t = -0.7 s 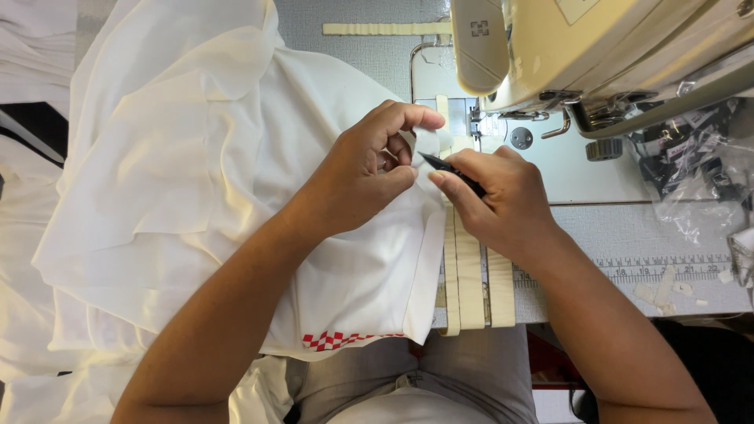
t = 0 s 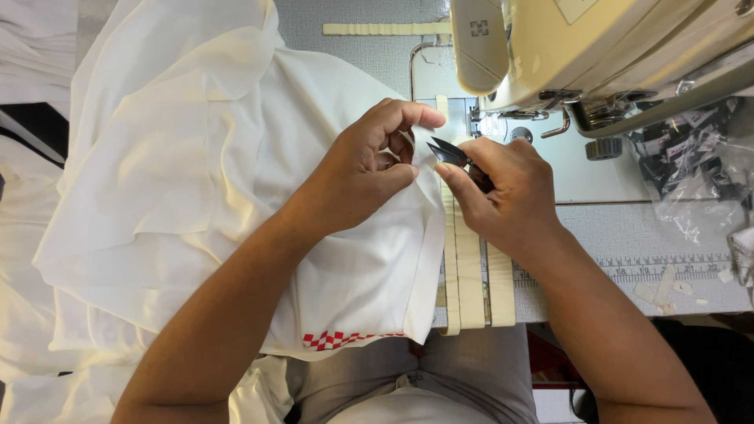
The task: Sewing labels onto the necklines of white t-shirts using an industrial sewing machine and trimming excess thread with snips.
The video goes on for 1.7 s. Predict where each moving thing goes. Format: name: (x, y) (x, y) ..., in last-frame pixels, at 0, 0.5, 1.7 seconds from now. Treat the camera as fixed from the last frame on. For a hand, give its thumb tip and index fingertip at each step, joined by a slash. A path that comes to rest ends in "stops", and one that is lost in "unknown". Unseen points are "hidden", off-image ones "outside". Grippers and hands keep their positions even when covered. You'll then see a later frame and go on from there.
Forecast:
left hand: (405, 169)/(439, 126) (406, 176)/(445, 134) (409, 145)/(441, 125)

